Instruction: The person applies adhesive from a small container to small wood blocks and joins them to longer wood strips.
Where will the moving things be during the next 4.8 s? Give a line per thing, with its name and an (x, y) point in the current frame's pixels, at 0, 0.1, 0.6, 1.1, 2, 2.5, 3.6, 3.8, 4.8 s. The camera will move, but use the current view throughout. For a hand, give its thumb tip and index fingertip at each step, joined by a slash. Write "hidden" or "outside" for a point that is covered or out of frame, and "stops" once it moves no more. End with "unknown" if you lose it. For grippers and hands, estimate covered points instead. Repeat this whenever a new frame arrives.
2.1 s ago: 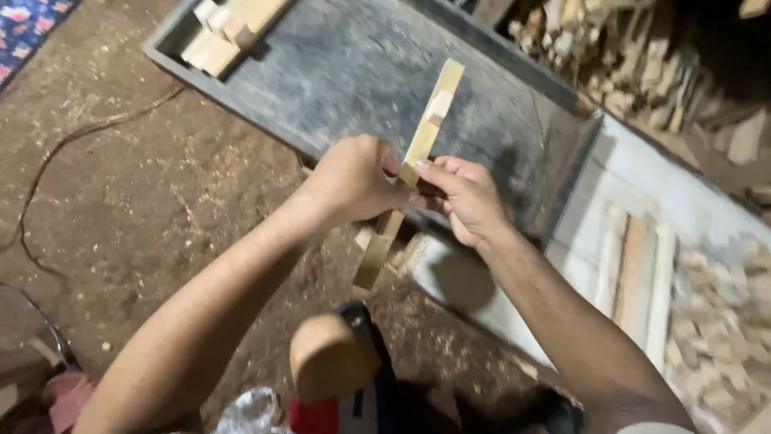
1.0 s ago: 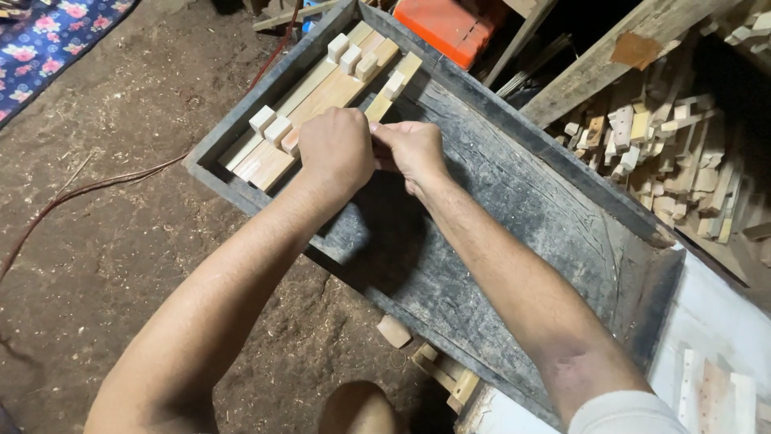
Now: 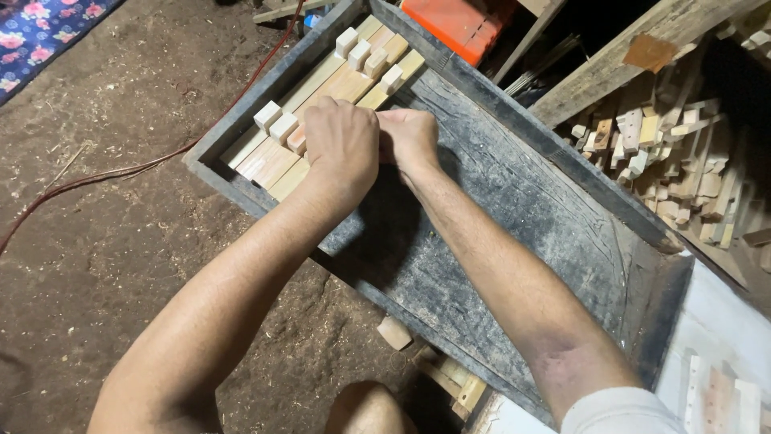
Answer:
left hand: (356, 129)/(351, 131) (356, 130)/(351, 130) (381, 135)/(375, 132) outside/(626, 413) outside outside outside outside outside
right hand: (363, 119)/(368, 117) (362, 115)/(370, 113) (382, 120)/(384, 120) (647, 388)/(629, 368) outside outside outside outside outside

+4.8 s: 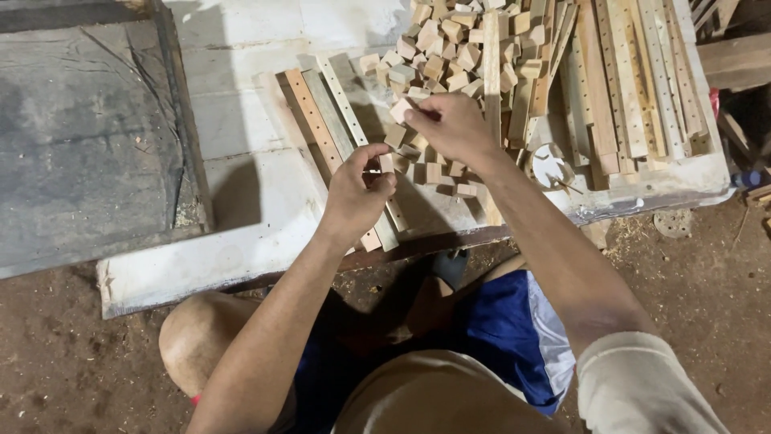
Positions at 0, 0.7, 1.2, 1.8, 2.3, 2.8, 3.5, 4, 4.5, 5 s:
small pale wood block: (385, 163) (397, 166) (409, 173) (411, 180) (435, 182) (428, 189) (422, 193) (426, 192) (426, 188) (445, 188)
small cream wood block: hidden hidden hidden hidden (457, 166) (450, 189) (432, 177) (437, 186) (448, 179) (471, 188)
small pinkish wood block: (402, 110) (450, 130) (450, 131) (446, 131) hidden hidden hidden hidden hidden hidden
left hand: (390, 175)/(387, 146) (404, 184)/(397, 156) (415, 190)/(403, 165) (420, 199)/(410, 171) (440, 202)/(441, 170) (430, 212)/(429, 183) (425, 218)/(431, 180) (431, 211)/(435, 175) (428, 205)/(425, 175) (447, 207)/(442, 173)
right hand: (402, 125)/(411, 124) (454, 145)/(452, 127) (453, 145)/(458, 145) (443, 142)/(458, 143) (474, 169)/(474, 173) (451, 207)/(452, 209) (431, 193)/(440, 221) (432, 183)/(438, 205) (464, 188)/(462, 183) (573, 175)/(581, 165)

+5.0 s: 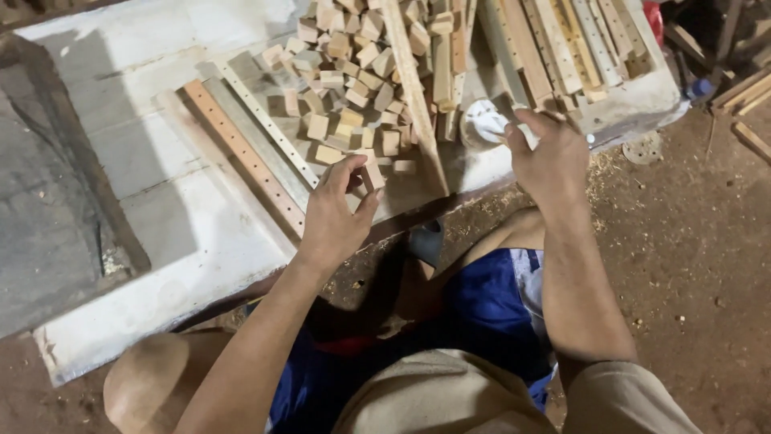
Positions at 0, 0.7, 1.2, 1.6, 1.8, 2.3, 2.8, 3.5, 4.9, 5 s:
small pale wood block: (371, 174) (398, 178) (392, 179) (393, 176) (393, 177) (392, 181) (390, 185) (384, 184) (356, 196) (342, 194)
thin glue applicator stick: (504, 136) (504, 139) (504, 138) (503, 128) (503, 127) (414, 182) (407, 180) (406, 180) (368, 210) (367, 194)
left hand: (378, 192)/(364, 159) (405, 191)/(391, 163) (400, 192)/(386, 161) (400, 193)/(387, 162) (399, 193)/(385, 162) (397, 196)/(385, 163) (393, 201)/(380, 168) (387, 201)/(375, 168) (358, 215)/(348, 176) (345, 210)/(334, 178)
right hand: (502, 129)/(508, 116) (496, 149)/(495, 146) (508, 143)/(505, 141) (517, 124)/(509, 134) (515, 126)/(507, 138) (433, 188)/(424, 189) (422, 187)/(418, 187) (424, 188)/(415, 184) (384, 212)/(380, 208) (388, 198)/(381, 196)

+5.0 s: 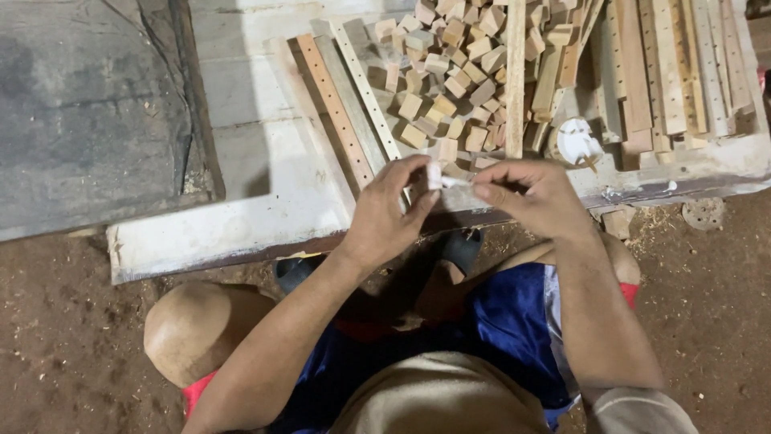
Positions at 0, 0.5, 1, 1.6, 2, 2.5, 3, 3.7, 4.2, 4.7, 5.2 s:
small pale wood block: (434, 176) (311, 186) stops
small cream wood block: hidden hidden hidden (471, 170) (454, 182) (439, 188) (432, 191) (446, 199) (435, 192) stops
thin glue applicator stick: (459, 182) (422, 175) (478, 144) (513, 162) (492, 182) (471, 184) (467, 184) (462, 186) (461, 192) (460, 196) (458, 190)
left hand: (431, 192)/(430, 159) (319, 198)/(298, 176) (390, 179)/(371, 151) (472, 191)/(477, 155) (471, 200)/(459, 163) (437, 181)/(449, 167) (438, 194)/(426, 178) (448, 217)/(449, 187) (444, 206)/(439, 169) (441, 211)/(438, 177) (439, 213)/(438, 179)
right hand: (478, 191)/(470, 187) (439, 189)/(436, 185) (488, 155)/(487, 149) (519, 177)/(515, 176) (498, 186)/(497, 186) (481, 187)/(477, 183) (479, 188)/(476, 184) (468, 190)/(465, 194) (473, 199)/(470, 197) (466, 204)/(461, 200) (469, 201)/(467, 193)

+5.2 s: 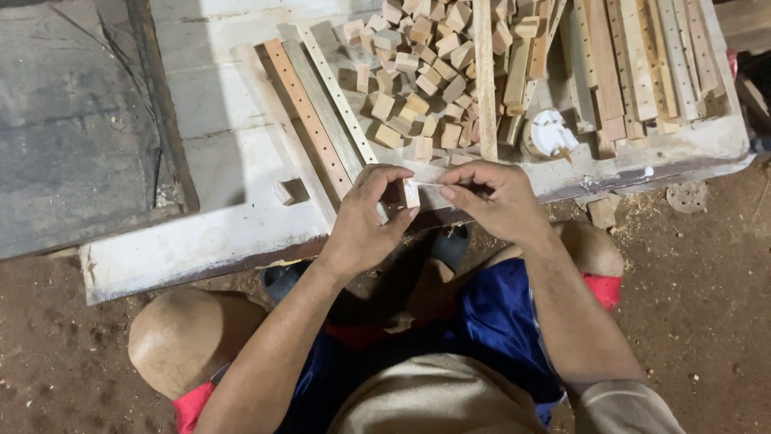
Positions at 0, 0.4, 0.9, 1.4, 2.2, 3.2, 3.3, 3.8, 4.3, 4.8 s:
orange wood strip with holes: (313, 129) (313, 129) (313, 129) (313, 129) (313, 129) (319, 126) (321, 125) (329, 123) (348, 121) (387, 189)
small cream wood block: (410, 193) (408, 189) (411, 193) (412, 192) (436, 188) (417, 156) (416, 155) (419, 152) (443, 143) (490, 179)
thin glue applicator stick: (428, 184) (430, 200) (428, 182) (431, 199) (573, 151) (565, 157) stops
left hand: (413, 209)/(410, 175) (411, 207)/(407, 171) (415, 210)/(414, 175) (414, 209)/(411, 175) (441, 207)/(436, 172) (356, 198)/(323, 168) (359, 193)/(328, 171) (363, 190)/(346, 173) (415, 192)/(402, 169) (378, 181)/(374, 162)
right hand: (442, 195)/(440, 187) (445, 210)/(441, 204) (441, 192)/(436, 188) (440, 202)/(440, 196) (568, 151)/(575, 140) (423, 162)/(420, 173) (420, 162)/(418, 173) (422, 159)/(420, 170) (437, 146)/(435, 155) (479, 192)/(489, 186)

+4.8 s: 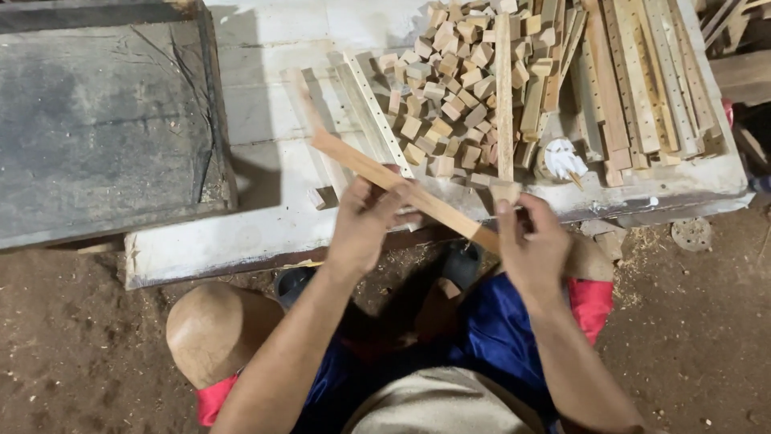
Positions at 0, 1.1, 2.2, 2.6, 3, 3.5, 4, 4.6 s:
orange wood strip with holes: (412, 195) (440, 218) stops
small cream wood block: (505, 193) (451, 231) (454, 223) (441, 228) (441, 228) (439, 227) (449, 235) (446, 232)
left hand: (407, 185)/(403, 170) (462, 243)/(450, 204) (459, 235)/(443, 201) (450, 237)/(440, 207) (451, 238)/(444, 208) (451, 239)/(442, 210) (436, 226)/(452, 202) (453, 245)/(448, 207)
right hand: (494, 205)/(504, 200) (464, 239)/(472, 236) (453, 235)/(469, 223) (454, 235)/(457, 242) (453, 229)/(456, 235) stops

